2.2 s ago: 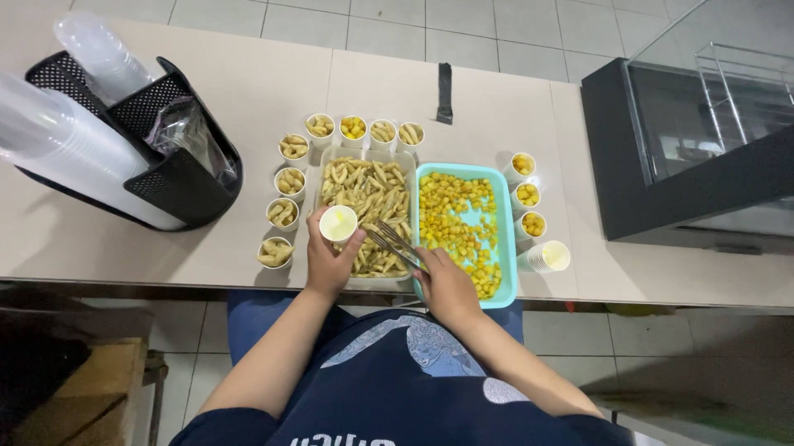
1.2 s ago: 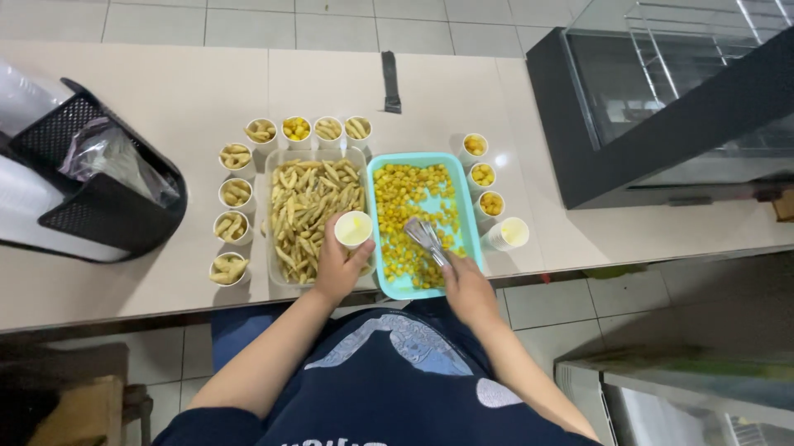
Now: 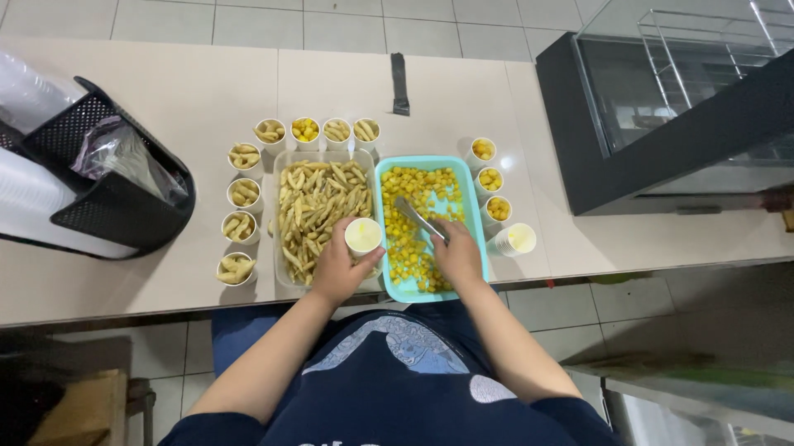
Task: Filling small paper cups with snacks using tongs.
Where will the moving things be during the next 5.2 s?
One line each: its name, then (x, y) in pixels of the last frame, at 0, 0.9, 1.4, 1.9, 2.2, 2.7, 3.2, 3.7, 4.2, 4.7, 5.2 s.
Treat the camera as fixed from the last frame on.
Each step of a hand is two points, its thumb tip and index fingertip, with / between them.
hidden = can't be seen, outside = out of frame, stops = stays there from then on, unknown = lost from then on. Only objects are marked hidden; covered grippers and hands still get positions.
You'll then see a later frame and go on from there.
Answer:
metal tongs: (422, 219) (443, 210) (429, 210) (462, 244) (428, 235) (426, 228) (463, 234) (435, 198) (439, 224) (435, 242) (426, 205)
right hand: (434, 237)/(438, 220) (455, 232)/(451, 243) (441, 226)/(445, 213) (483, 261)/(484, 261) (447, 254)/(442, 262) (441, 245)/(445, 228) (480, 256)/(482, 255) (447, 218)/(449, 215) (455, 245)/(461, 227) (459, 258)/(459, 262) (441, 224)/(444, 219)

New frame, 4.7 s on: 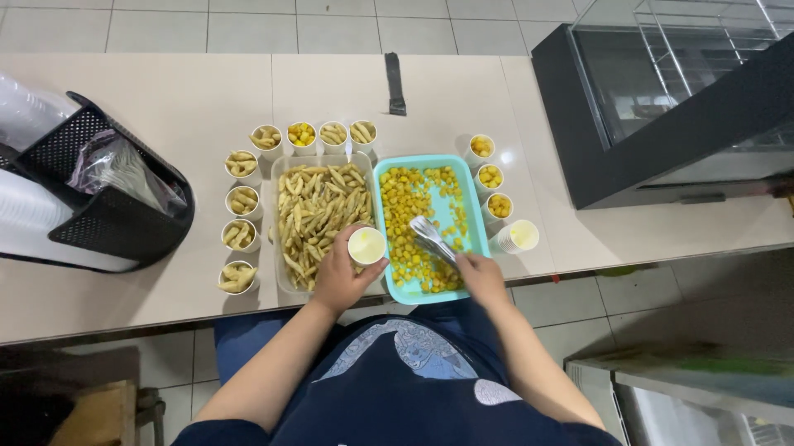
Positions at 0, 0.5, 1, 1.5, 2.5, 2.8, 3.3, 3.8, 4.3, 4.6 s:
small white paper cup: (366, 247) (366, 248) (367, 247) (366, 247) (404, 213) (400, 217) (371, 243) stops
metal tongs: (434, 242) (423, 206) (447, 218) (439, 218) (447, 222) (467, 219) (438, 231) (419, 243) (429, 217) (449, 219)
left hand: (386, 262)/(360, 227) (384, 263)/(360, 229) (386, 262)/(362, 230) (384, 261)/(360, 227) (420, 229)/(395, 196) (418, 232)/(393, 202) (390, 257)/(366, 228) stops
right hand: (459, 256)/(460, 260) (439, 224)/(443, 218) (459, 240)/(466, 223) (451, 236)/(455, 223) (468, 250)/(470, 231) (484, 245)/(486, 232) (456, 254)/(459, 241) (442, 258)/(442, 264) (452, 224)/(431, 228) (471, 234)/(461, 241)

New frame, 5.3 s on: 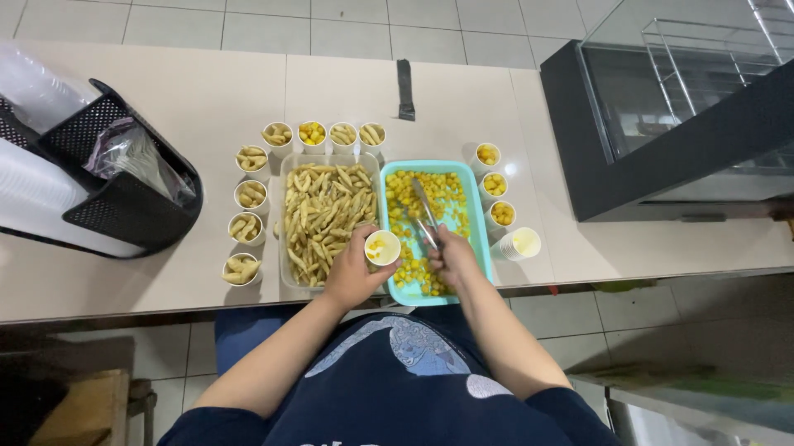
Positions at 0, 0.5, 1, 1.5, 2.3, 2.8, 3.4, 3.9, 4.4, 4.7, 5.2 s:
small white paper cup: (382, 249) (383, 249) (382, 249) (382, 250) (382, 249) (378, 246) (377, 247) (378, 248) (379, 248) (379, 247) (385, 231)
metal tongs: (427, 216) (450, 215) (443, 221) (427, 197) (455, 192) (450, 218) (451, 227) (447, 221) (435, 220) (441, 222) (439, 231)
left hand: (398, 263)/(374, 230) (400, 263)/(375, 231) (399, 263)/(375, 231) (397, 264)/(374, 230) (397, 264)/(375, 230) (395, 262)/(369, 228) (395, 261)/(371, 228) (395, 263)/(372, 230) (396, 264)/(372, 229) (395, 263)/(373, 228) (402, 247)/(380, 215)
right hand: (442, 225)/(427, 231) (468, 229)/(459, 235) (456, 238)/(455, 225) (444, 216)/(438, 202) (466, 209)/(462, 197) (471, 241)/(465, 222) (466, 251)/(471, 236) (461, 244)/(467, 231) (448, 245)/(451, 230) (456, 245)/(458, 233) (465, 262)/(464, 245)

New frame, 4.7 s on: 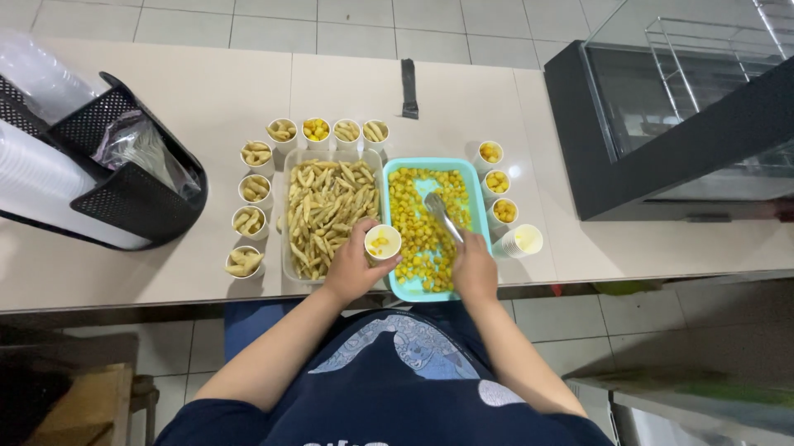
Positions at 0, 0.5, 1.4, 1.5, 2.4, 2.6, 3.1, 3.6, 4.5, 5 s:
small white paper cup: (382, 243) (388, 227) (380, 233) (380, 234) (378, 235) (377, 234) (378, 234) (377, 235) (376, 232) (373, 230)
metal tongs: (444, 219) (442, 227) (444, 243) (457, 236) (437, 234) (460, 232) (449, 223) (458, 215) (455, 210) (412, 236)
left hand: (398, 259)/(376, 224) (405, 243)/(384, 212) (397, 249)/(375, 219) (398, 249)/(375, 220) (395, 250)/(374, 220) (395, 247)/(372, 219) stops
right hand: (459, 243)/(461, 231) (468, 258)/(466, 241) (459, 266)/(462, 250) (473, 262)/(476, 248) (460, 246)/(443, 249) (476, 246)/(457, 247) (458, 248)/(461, 238) (468, 237)/(476, 222) (471, 238)/(473, 222) (441, 261)/(437, 240)

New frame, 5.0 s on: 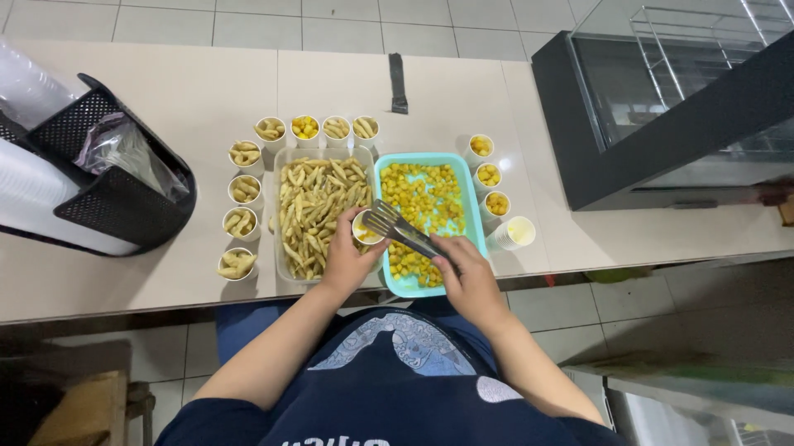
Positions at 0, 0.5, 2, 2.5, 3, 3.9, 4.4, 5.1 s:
metal tongs: (407, 233) (458, 231) (455, 217) (440, 220) (422, 210) (414, 192) (421, 194) (450, 188)
left hand: (387, 241)/(363, 210) (388, 243)/(368, 211) (391, 246)/(373, 218) stops
right hand: (437, 258)/(432, 236) (474, 251)/(477, 241) (473, 235)/(464, 243) (450, 245)/(454, 230) (435, 235)/(439, 219) (427, 215)/(429, 201) (432, 212)/(433, 202) (459, 218)/(459, 202)

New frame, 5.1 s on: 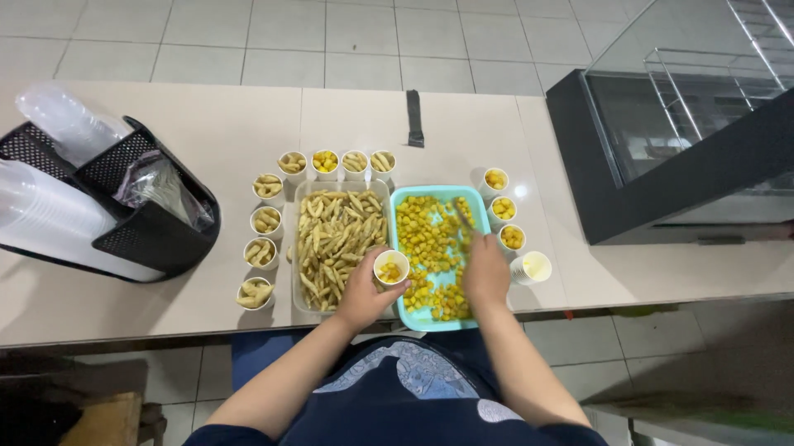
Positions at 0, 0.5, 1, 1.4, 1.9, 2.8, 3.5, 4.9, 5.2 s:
small white paper cup: (391, 269) (390, 268) (389, 265) (388, 265) (388, 267) (388, 261) (419, 226) (392, 246) (391, 249)
metal tongs: (466, 221) (448, 233) (457, 246) (431, 252) (470, 241) (470, 238) (452, 240) (441, 249) (440, 246)
left hand: (407, 284)/(391, 252) (407, 284)/(390, 251) (406, 279)/(389, 249) (405, 280)/(388, 249) (405, 281)/(388, 250) (406, 275)/(389, 247) (435, 243)/(417, 209) (409, 259)/(390, 231) (409, 263)/(391, 234)
right hand: (475, 250)/(475, 234) (467, 269)/(464, 245) (467, 272)/(471, 257) (445, 283)/(448, 263) (480, 267)/(487, 252) (483, 267)/(486, 254) (474, 275)/(476, 254) (456, 276)/(462, 256) (453, 274)/(456, 257)

